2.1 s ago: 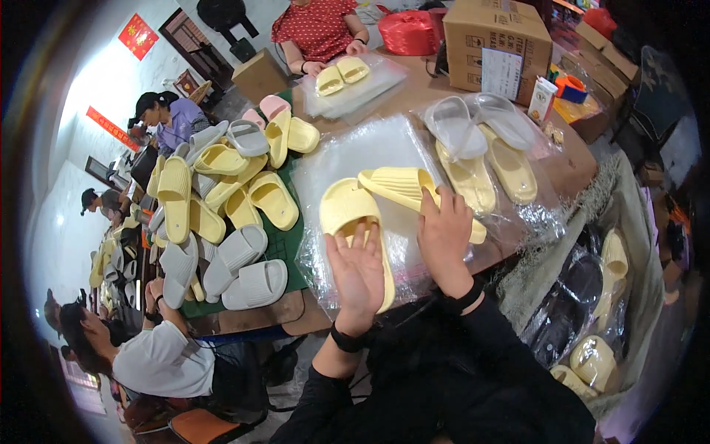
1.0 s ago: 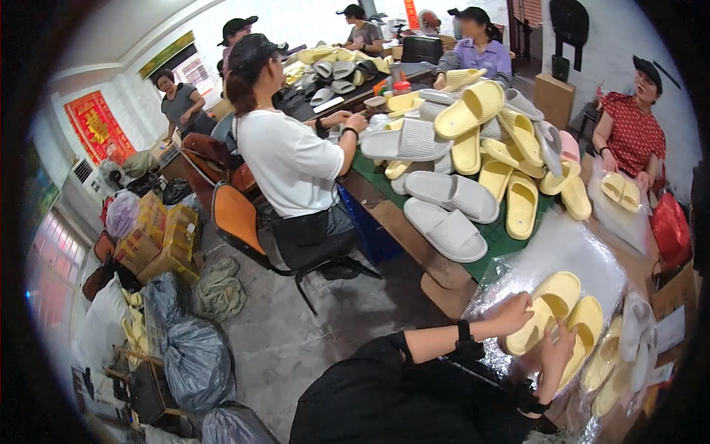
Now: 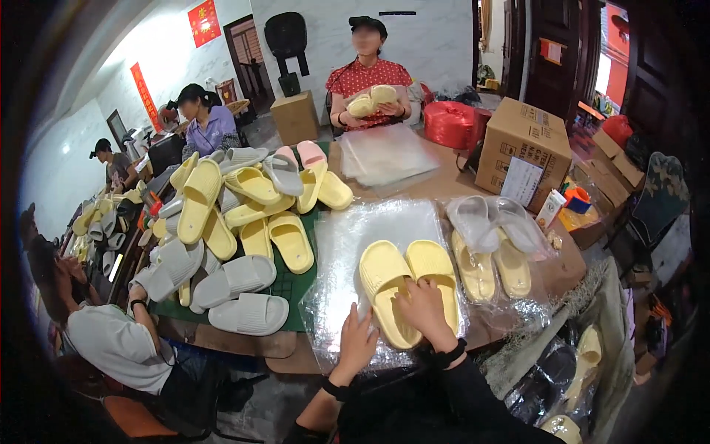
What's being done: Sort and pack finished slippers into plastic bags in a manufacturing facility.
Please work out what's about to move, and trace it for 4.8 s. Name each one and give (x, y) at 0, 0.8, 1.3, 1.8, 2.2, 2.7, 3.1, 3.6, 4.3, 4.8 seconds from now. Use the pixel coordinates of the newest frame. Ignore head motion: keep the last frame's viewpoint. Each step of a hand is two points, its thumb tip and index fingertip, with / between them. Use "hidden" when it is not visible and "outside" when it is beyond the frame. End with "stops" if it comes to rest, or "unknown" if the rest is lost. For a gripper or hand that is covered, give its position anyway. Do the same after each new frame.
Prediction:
yellow slipper: (389, 292) (394, 350) (414, 391) (407, 401) (417, 375) (429, 351) (397, 344) (382, 313) (391, 299) (381, 314)
yellow slipper: (436, 283) (396, 306) (393, 344) (400, 353) (446, 333) (472, 323) (453, 330) (441, 317) (446, 300) (432, 309)
clear plastic bag: (379, 272) (379, 272) (379, 272) (379, 272) (382, 277) (378, 272) (384, 277) (391, 271) (408, 273) (384, 279)
left hand: (376, 330)/(373, 310) (394, 345)/(384, 317) (379, 332)/(381, 307) (379, 315)/(385, 301) (380, 316)/(381, 297) (391, 318)/(389, 299) (396, 327)/(397, 306) (397, 335)/(404, 315) (416, 358)/(429, 339) (408, 333)/(411, 312)
right hand: (398, 298)/(407, 282) (427, 364)/(406, 338) (456, 385)/(422, 374) (441, 400)/(418, 390) (439, 381)/(433, 364) (441, 363)/(451, 353) (410, 366)/(423, 351) (401, 345)/(411, 329) (410, 324)/(417, 307) (399, 335)/(406, 317)

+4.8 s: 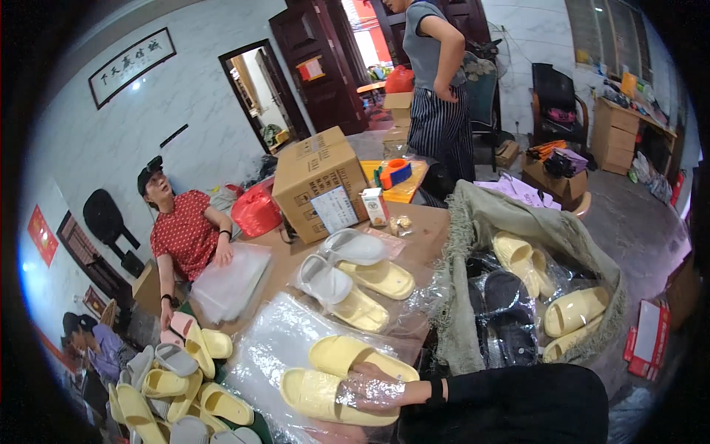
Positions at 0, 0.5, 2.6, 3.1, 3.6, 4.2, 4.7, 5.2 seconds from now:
yellow slipper: (333, 397) (311, 389) (302, 389) (302, 389) (302, 389) (302, 389) (302, 389) (308, 387)
yellow slipper: (361, 362) (345, 356) (322, 363) stops
clear plastic bag: (311, 372) (314, 372) (295, 380) (295, 380) (295, 380) (307, 378) (307, 379) (315, 382)
left hand: (366, 390)/(350, 377) (335, 407)/(333, 388) unknown
right hand: (352, 404)/(344, 387) (325, 403)/(320, 382) (666, 261)/(651, 225) outside unknown

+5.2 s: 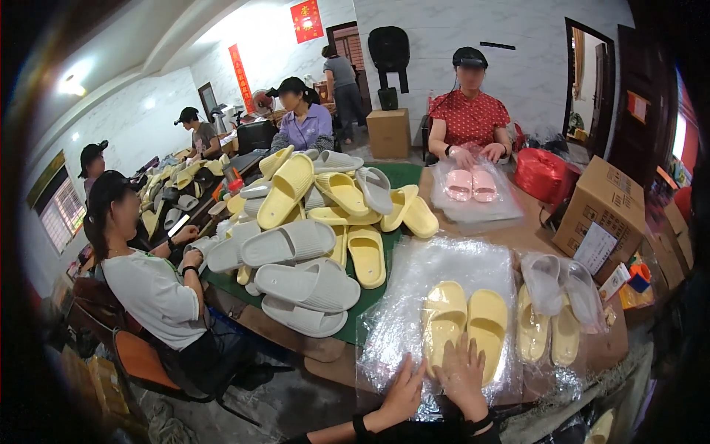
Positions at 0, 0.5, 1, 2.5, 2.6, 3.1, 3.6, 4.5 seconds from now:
yellow slipper: (445, 327) (448, 324) (456, 311) (445, 299) stops
yellow slipper: (486, 334) (488, 329) (497, 325) (486, 310) stops
clear plastic bag: (446, 327) (447, 324) (469, 318) (454, 313) stops
left hand: (421, 384)/(425, 358) (424, 372)/(412, 346) (431, 371)/(421, 343) (422, 351)/(417, 343) (421, 351)/(416, 343) (426, 346)/(428, 354) stops
right hand: (437, 369)/(448, 345) (447, 347)/(467, 320) (450, 333)/(476, 311) (457, 367)/(473, 347) (459, 366)/(474, 347) (471, 359)/(493, 344) (471, 360)/(477, 359) (438, 362)/(440, 345)

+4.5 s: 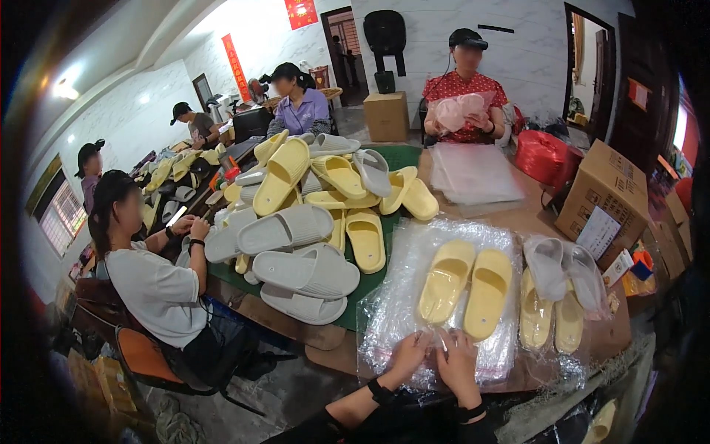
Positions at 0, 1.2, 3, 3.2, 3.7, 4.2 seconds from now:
right hand: (440, 349)/(442, 331) (455, 349)/(466, 332) (453, 350)/(456, 339) stops

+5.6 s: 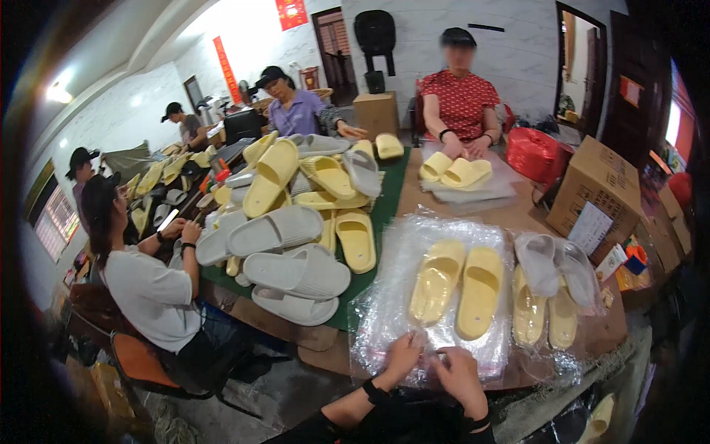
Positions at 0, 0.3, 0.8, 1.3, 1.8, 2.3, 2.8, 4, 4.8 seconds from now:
yellow slipper: (437, 281) (437, 281) (437, 281) (436, 300) (452, 279) (564, 233) (566, 237) (556, 234) (556, 234)
yellow slipper: (479, 292) (479, 292) (479, 292) (482, 303) (474, 264) (577, 255) (592, 267) (586, 261) (586, 261)
clear plastic bag: (449, 291) (448, 294) (459, 295) (461, 306) (476, 282) (575, 240) (574, 261) (568, 263) (567, 261)
left hand: (423, 336)/(422, 340) (419, 337)/(422, 339) (426, 342)/(427, 348) (438, 369)/(445, 355) (442, 375)/(446, 347) (443, 375)/(443, 347) unknown
right hand: (435, 363)/(438, 358) (427, 385)/(436, 354) (422, 365)/(445, 319) (459, 350)/(456, 313) (509, 313)/(518, 286) (622, 210)/(623, 201) (583, 263)/(584, 251) (539, 288)/(553, 266) (447, 351)/(451, 340)

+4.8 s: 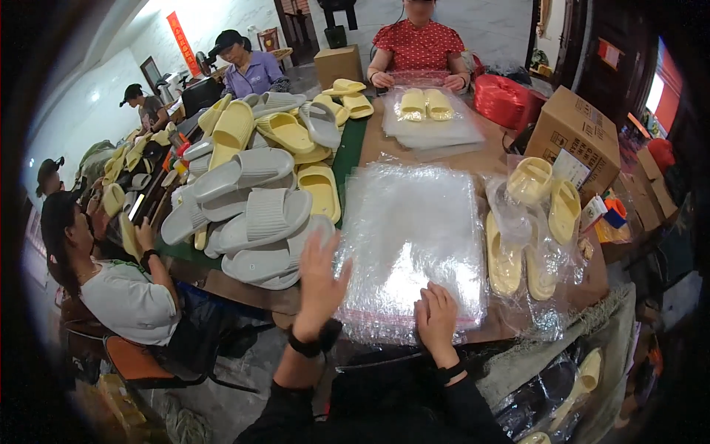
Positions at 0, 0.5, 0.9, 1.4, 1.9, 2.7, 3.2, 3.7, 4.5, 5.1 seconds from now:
pair of gray slippers: (253, 200) (252, 194) (251, 190) (269, 170) (404, 232) (416, 253) (416, 253) (416, 253) (415, 254) (400, 327)
left hand: (350, 265)/(341, 236) (265, 198)/(230, 181) (282, 196)/(250, 175) (294, 189)/(273, 168) (407, 231)/(387, 208) (403, 333)/(406, 323) (395, 316)/(394, 299) (397, 319)/(399, 300) (397, 322)/(398, 305) (384, 325)/(385, 302)
right hand: (420, 304)/(423, 293) (420, 305)/(425, 290) (421, 304)/(426, 290) (419, 304)/(424, 290) (417, 308)/(425, 289) (409, 312)/(420, 291) (424, 313)/(428, 300) (436, 300)/(436, 296) (397, 256)/(407, 244) (426, 345)/(411, 324)

